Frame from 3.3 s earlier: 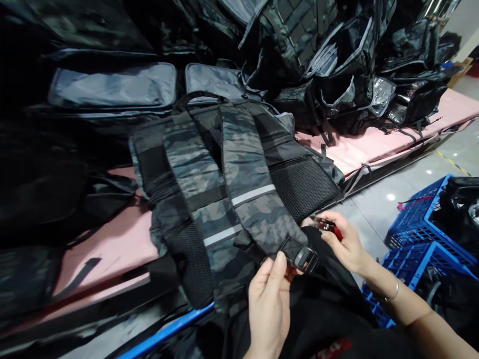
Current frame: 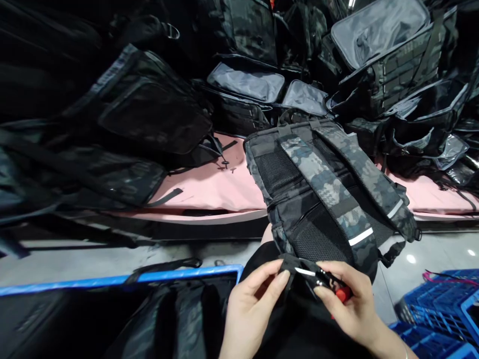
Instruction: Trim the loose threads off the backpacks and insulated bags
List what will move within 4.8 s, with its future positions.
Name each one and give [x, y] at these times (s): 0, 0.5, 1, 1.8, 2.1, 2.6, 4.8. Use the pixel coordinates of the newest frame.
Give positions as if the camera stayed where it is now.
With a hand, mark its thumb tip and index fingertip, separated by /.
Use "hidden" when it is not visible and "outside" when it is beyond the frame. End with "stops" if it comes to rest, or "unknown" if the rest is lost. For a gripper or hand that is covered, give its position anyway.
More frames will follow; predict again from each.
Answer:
camouflage backpack: [323, 194] [322, 194] [324, 194] [325, 192] [326, 192] [324, 192] [280, 193]
red-handled thread snips: [332, 283] [331, 282] [337, 278] [337, 280] [338, 279] [344, 279] [358, 257]
left hand: [285, 276]/[285, 265] [292, 279]/[292, 270] [289, 274]/[289, 272] [300, 281]/[297, 274] [303, 286]/[301, 285] [305, 289]/[312, 289] [339, 233]/[341, 224]
right hand: [319, 291]/[318, 270] [319, 287]/[317, 270] [323, 284]/[323, 264] [324, 285]/[323, 270] [327, 284]/[324, 270] [321, 270]/[328, 283] [346, 254]/[351, 254]

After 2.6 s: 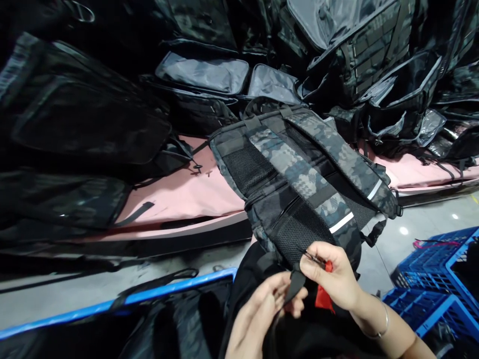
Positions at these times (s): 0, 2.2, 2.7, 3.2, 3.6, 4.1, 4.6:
camouflage backpack: [298, 184] [250, 192] [248, 192] [246, 206] [251, 207] [255, 203] [256, 203]
red-handled thread snips: [323, 271] [345, 243] [346, 240] [347, 257] [341, 261] stops
left hand: [283, 288]/[294, 285] [319, 223]/[321, 215] unknown
right hand: [298, 266]/[309, 277] [332, 242]/[338, 241] [333, 240]/[340, 239] [337, 260]/[338, 245] [329, 266]/[328, 247] [328, 267]/[326, 249] [330, 263]/[326, 254]

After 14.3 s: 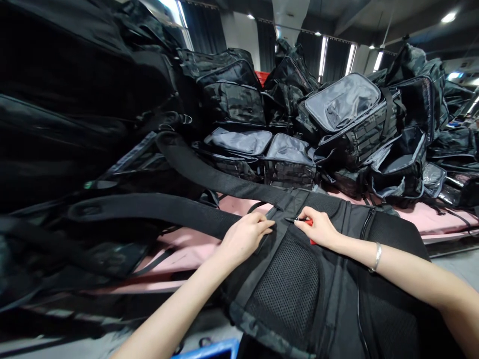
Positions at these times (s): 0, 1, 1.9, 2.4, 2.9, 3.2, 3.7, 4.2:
camouflage backpack: [329, 279] [328, 275] [334, 280] [335, 282] [339, 290] [344, 294] [360, 281] [322, 248]
red-handled thread snips: [303, 221] [295, 229] [303, 225] [303, 225] [306, 222] [336, 214] [379, 237] [445, 274]
left hand: [270, 229]/[274, 226] [274, 231]/[272, 235] [250, 217]/[254, 213] [277, 233]/[279, 232] [262, 305]/[275, 281] [207, 305]/[213, 279] [233, 276]/[233, 297] [198, 210]/[213, 212]
right hand: [297, 223]/[298, 224] [288, 233]/[289, 230] [295, 228]/[297, 226] [296, 227]/[298, 225] [299, 224]/[302, 222] [324, 210]/[327, 210] unknown

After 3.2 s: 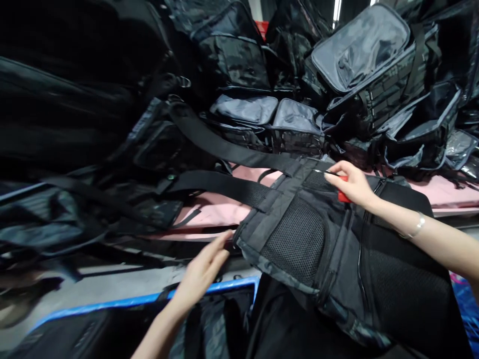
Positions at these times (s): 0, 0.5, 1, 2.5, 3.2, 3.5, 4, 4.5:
camouflage backpack: [341, 249] [355, 240] [321, 209] [319, 170] [318, 173] stops
red-handled thread snips: [338, 179] [379, 202] [443, 238] [387, 137] [319, 151] [319, 153] [315, 146] [313, 151]
left hand: [225, 250]/[228, 231] [240, 228]/[242, 244] [203, 171]/[218, 174] [278, 145]/[278, 154] [287, 156]/[290, 158] [283, 155]/[284, 162] [285, 155]/[286, 157] [279, 156]/[280, 163]

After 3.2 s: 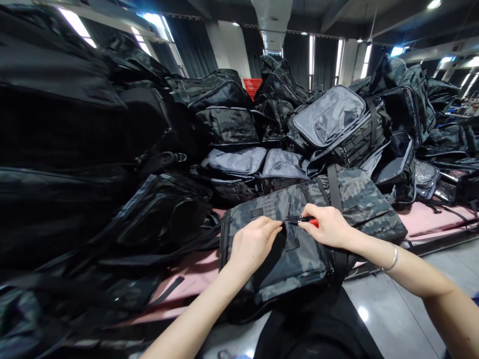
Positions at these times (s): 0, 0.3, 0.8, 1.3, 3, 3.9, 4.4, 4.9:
camouflage backpack: [308, 237] [308, 236] [308, 237] [308, 238] [316, 229] [288, 269] [287, 272] [293, 275]
red-handled thread snips: [307, 220] [307, 221] [302, 217] [301, 221] [325, 196] [249, 224] [247, 243] [255, 242]
left hand: [279, 228]/[282, 224] [275, 228]/[277, 231] [277, 228]/[278, 226] [272, 226]/[273, 232] [259, 300]/[260, 301] [221, 290]/[219, 291] [228, 250]/[231, 242] [205, 253]/[210, 254]
right hand: [301, 224]/[303, 220] [301, 226]/[303, 221] [296, 219]/[298, 217] [295, 225]/[298, 220] [309, 195]/[313, 193] [241, 232]/[244, 226] [250, 245]/[243, 234] [249, 243]/[246, 236]

